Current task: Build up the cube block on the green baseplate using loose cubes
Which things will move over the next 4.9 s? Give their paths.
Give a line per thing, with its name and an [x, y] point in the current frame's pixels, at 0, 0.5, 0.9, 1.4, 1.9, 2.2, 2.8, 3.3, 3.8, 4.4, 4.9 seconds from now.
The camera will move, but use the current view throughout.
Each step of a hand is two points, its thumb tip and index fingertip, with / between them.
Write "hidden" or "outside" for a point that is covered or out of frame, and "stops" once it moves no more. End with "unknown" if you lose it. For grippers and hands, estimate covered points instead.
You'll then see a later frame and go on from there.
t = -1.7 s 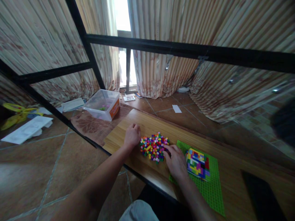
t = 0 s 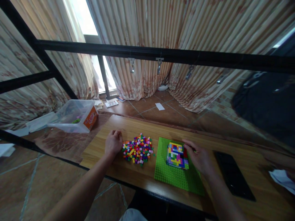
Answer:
small red cube: hidden hidden hidden hidden hidden hidden [148, 154] [187, 149] [186, 148] stops
right hand: [186, 146]/[182, 141] [184, 146]/[182, 146] [184, 146]/[181, 147] [184, 146]/[182, 146] [178, 147]/[176, 145] [151, 154]/[149, 154] [149, 154]/[147, 155] [188, 150]/[187, 150] [187, 148]/[186, 149] [187, 148]/[185, 145] [186, 149]/[185, 148]

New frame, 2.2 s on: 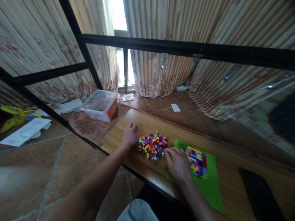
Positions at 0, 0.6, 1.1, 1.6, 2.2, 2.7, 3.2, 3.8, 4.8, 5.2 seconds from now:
small red cube: hidden [163, 152] [208, 157] [206, 155] [205, 154] [205, 154] [205, 154] [204, 154] hidden hidden
right hand: [166, 152]/[164, 152] [164, 152]/[161, 153] [209, 157]/[207, 157] [208, 155]/[204, 156] [206, 155]/[204, 152] [206, 156]/[204, 155] [206, 156]/[204, 155] [205, 157]/[203, 155] [164, 163]/[161, 162] [161, 159]/[159, 155]

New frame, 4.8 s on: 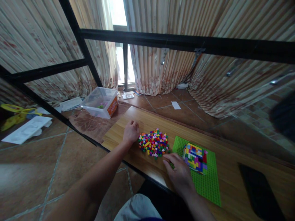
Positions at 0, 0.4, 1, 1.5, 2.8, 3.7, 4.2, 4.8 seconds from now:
small dark cube: hidden hidden [160, 152] [162, 150] [164, 155] [163, 147] [190, 155] [205, 154]
right hand: [165, 159]/[161, 158] [162, 155]/[159, 152] [161, 153]/[159, 151] [163, 150]/[161, 152] [165, 156]/[164, 151] [163, 146]/[162, 146] [193, 160]/[189, 156] [208, 155]/[206, 154]

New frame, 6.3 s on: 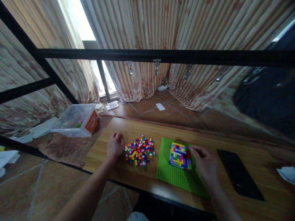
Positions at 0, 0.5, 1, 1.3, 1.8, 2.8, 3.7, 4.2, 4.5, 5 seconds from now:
small green cube: hidden hidden hidden [155, 157] [154, 155] [189, 149] [189, 147] [187, 148] hidden hidden
right hand: [191, 148]/[190, 147] [187, 146]/[186, 146] [191, 146]/[189, 145] [160, 157]/[158, 156] [155, 156]/[154, 157] [190, 150]/[190, 150] [191, 146]/[188, 146] [189, 147]/[186, 148] [188, 146]/[184, 147] [171, 162]/[190, 148]

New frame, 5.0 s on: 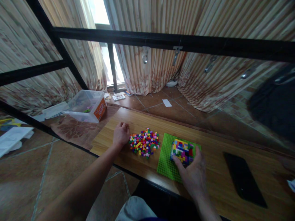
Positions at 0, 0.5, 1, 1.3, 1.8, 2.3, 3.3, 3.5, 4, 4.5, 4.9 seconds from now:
green baseplate: [180, 163] [187, 164] stops
small dark green cube: hidden hidden hidden [152, 155] [183, 157] [197, 149] [202, 149] [198, 147] [196, 146] hidden hidden
right hand: [175, 156]/[196, 146] [178, 155]/[199, 147] [156, 158]/[154, 154] [153, 154]/[151, 155] [184, 158]/[184, 155] [199, 151]/[197, 148] [202, 148]/[203, 147] [199, 147]/[201, 146] [198, 147]/[198, 146] [184, 152]/[182, 149] [147, 162]/[145, 159]

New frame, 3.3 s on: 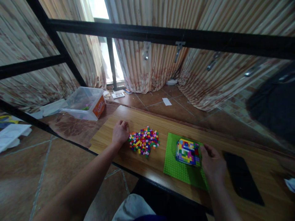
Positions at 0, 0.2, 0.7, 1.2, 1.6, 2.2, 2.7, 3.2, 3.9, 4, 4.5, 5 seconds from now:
small dark green cube: [201, 147] [198, 146] [196, 145] hidden hidden hidden hidden hidden hidden hidden hidden hidden
small loose cube: hidden hidden hidden hidden [145, 158] [146, 155] [189, 156] [199, 148] [197, 146] stops
right hand: [202, 147]/[203, 146] [199, 146]/[200, 145] [198, 145]/[197, 144] [184, 151]/[182, 148] [147, 160]/[144, 157] [149, 156]/[145, 156] [191, 158]/[188, 156] [201, 150]/[200, 146] [197, 148]/[199, 143] [197, 148]/[197, 143] [200, 145]/[196, 144] [197, 145]/[195, 145]

